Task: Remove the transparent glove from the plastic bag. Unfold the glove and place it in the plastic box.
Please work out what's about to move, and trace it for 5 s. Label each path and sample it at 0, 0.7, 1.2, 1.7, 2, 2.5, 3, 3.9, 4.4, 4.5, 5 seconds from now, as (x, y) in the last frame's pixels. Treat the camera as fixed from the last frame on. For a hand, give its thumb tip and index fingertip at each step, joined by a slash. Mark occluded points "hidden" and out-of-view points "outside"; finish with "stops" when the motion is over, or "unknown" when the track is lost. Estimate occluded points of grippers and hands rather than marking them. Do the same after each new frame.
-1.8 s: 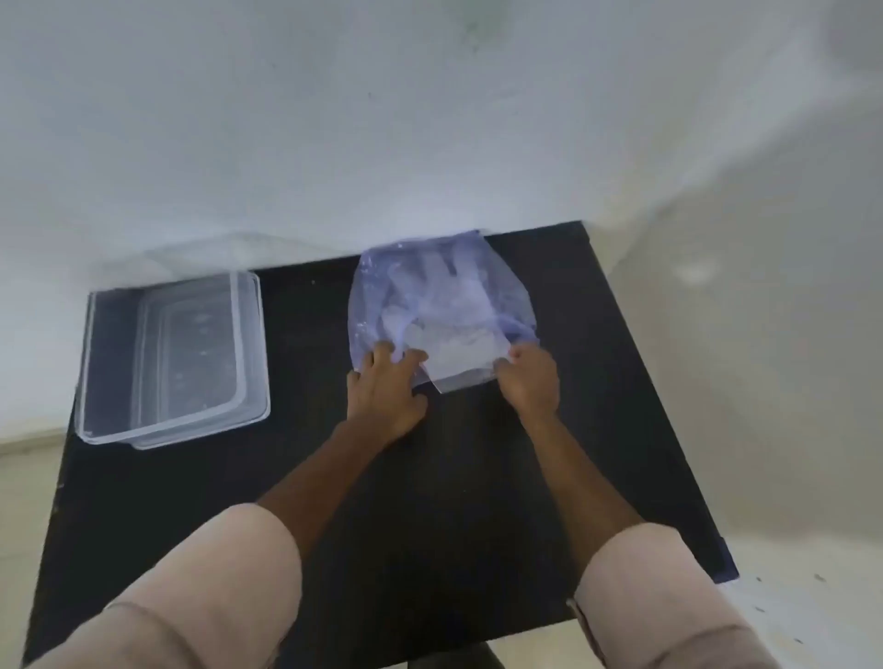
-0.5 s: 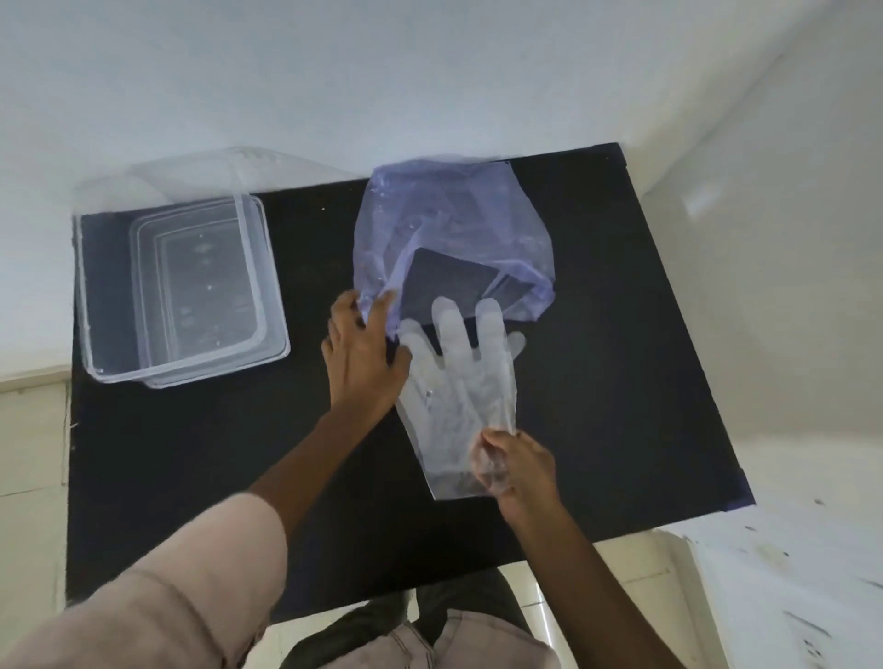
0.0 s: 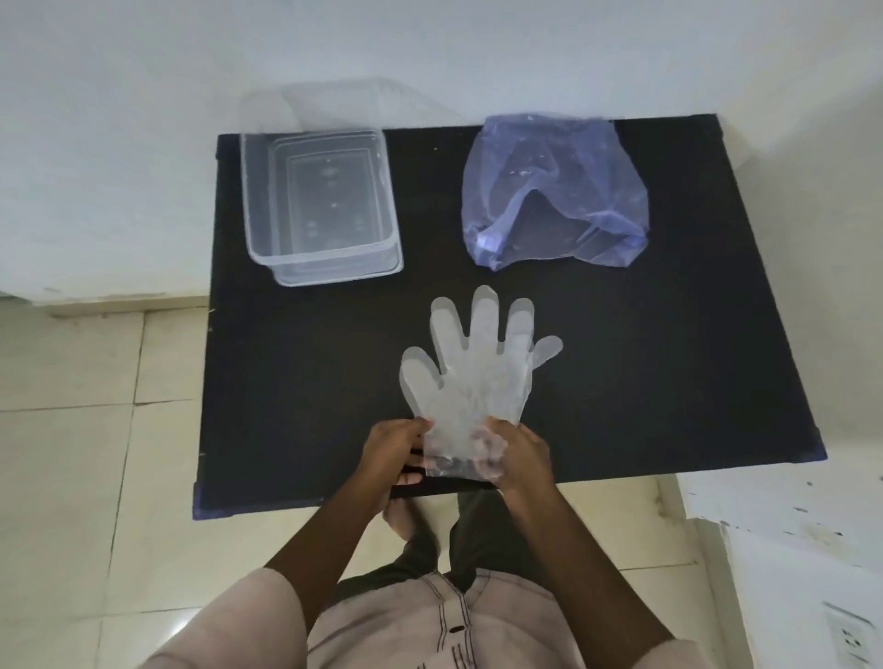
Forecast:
transparent plastic glove: (477, 386) (472, 390) (477, 386) (473, 385) (474, 382) (493, 375) (569, 300) (642, 223) (624, 201) (616, 199) (555, 179)
transparent plastic glove: (472, 389) (468, 391) (471, 389) (445, 416) (446, 408) (453, 411) (466, 402) stops
left hand: (428, 422)/(432, 432) (438, 457)/(443, 448) (433, 446)/(444, 429) (423, 451)/(417, 419) (453, 496)/(434, 437) (448, 497)/(433, 431) (443, 492)/(434, 434) (529, 228)/(527, 225) (601, 188)/(560, 115) (570, 167)/(548, 146) (499, 131)/(495, 135)
right hand: (486, 423)/(486, 426) (465, 434)/(483, 415) (455, 426)/(466, 420) (482, 397)/(489, 395) (479, 403)/(492, 391) (521, 337)/(521, 348) (618, 213)/(629, 244) (665, 121)/(654, 135) (599, 99)/(600, 124) (584, 114)/(584, 130) (614, 246)/(625, 121)

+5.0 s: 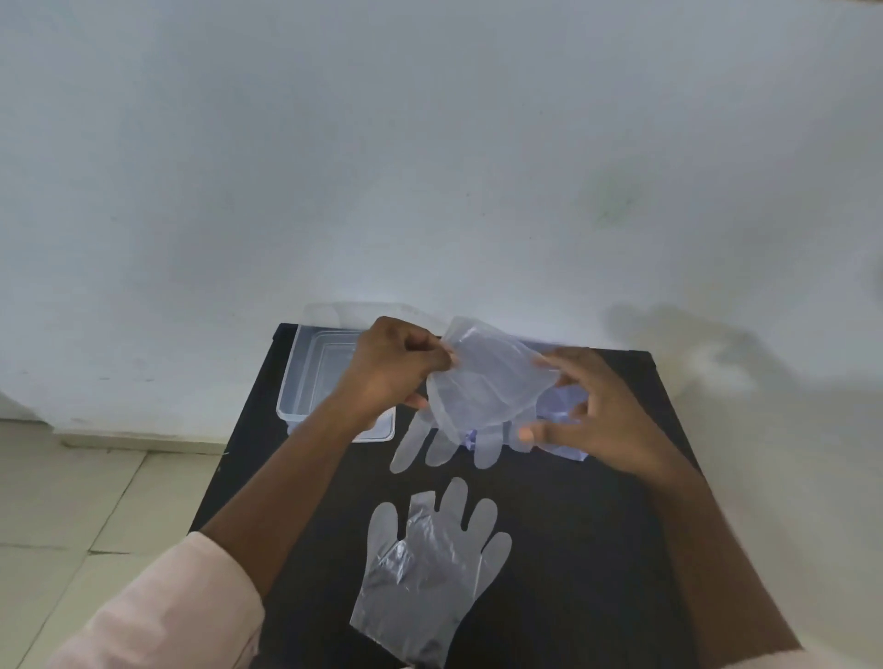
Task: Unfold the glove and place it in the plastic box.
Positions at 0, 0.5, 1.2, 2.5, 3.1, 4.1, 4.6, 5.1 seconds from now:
transparent plastic glove: (483, 389) (462, 387) (494, 400) (510, 414) (452, 416) (340, 293) (340, 306) (351, 353)
left hand: (451, 358)/(451, 360) (419, 394)/(423, 353) (450, 353)/(458, 357) (474, 357)/(480, 363) (408, 343)/(414, 359) (300, 236)/(303, 243) (296, 295)/(303, 305) (310, 363)/(310, 373)
right hand: (516, 434)/(522, 363) (498, 352)/(495, 354) (538, 361)/(531, 369) (567, 347)/(553, 351) (497, 338)/(492, 353) (370, 245)/(365, 254) (363, 298)/(360, 312) (366, 374)/(368, 377)

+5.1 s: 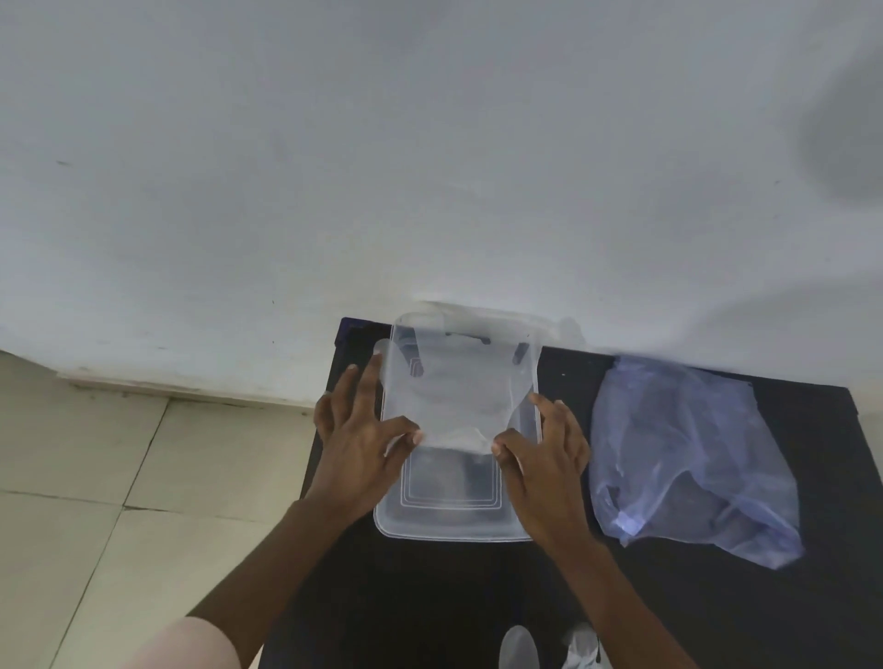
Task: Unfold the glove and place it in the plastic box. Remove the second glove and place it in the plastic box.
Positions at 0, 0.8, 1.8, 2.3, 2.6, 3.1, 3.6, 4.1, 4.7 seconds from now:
transparent plastic glove: (459, 390) (462, 465) stops
transparent plastic glove: (568, 654) (568, 654) (568, 654) (568, 654) outside outside outside outside outside
left hand: (418, 435)/(415, 444) (422, 506)/(413, 475) (555, 586)/(562, 561) outside outside outside outside outside outside
right hand: (499, 451)/(500, 453) (497, 499)/(498, 485) (610, 566)/(598, 535) outside outside outside outside outside outside

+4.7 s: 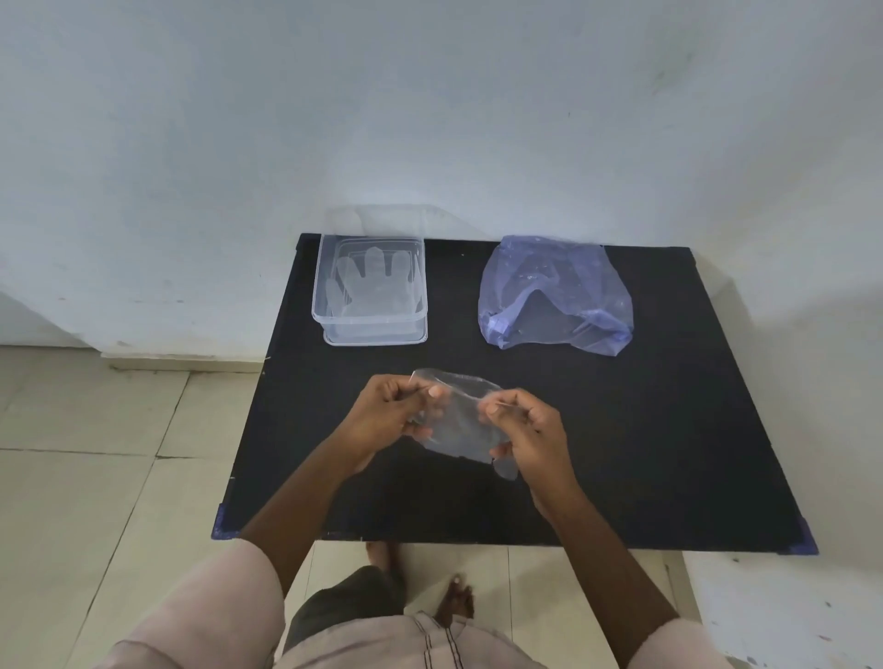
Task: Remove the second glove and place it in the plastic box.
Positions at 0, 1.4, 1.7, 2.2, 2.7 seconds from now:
transparent plastic glove: (462, 419) (367, 231) (365, 200) (367, 189) (382, 266)
left hand: (439, 390)/(449, 398) (318, 139)/(327, 140) (318, 110)/(327, 108) (324, 155)/(330, 160) (345, 278)/(349, 284)
right hand: (492, 405)/(483, 407) (378, 142)/(369, 144) (378, 116)/(367, 121) (379, 156)/(377, 163) (389, 275)/(388, 280)

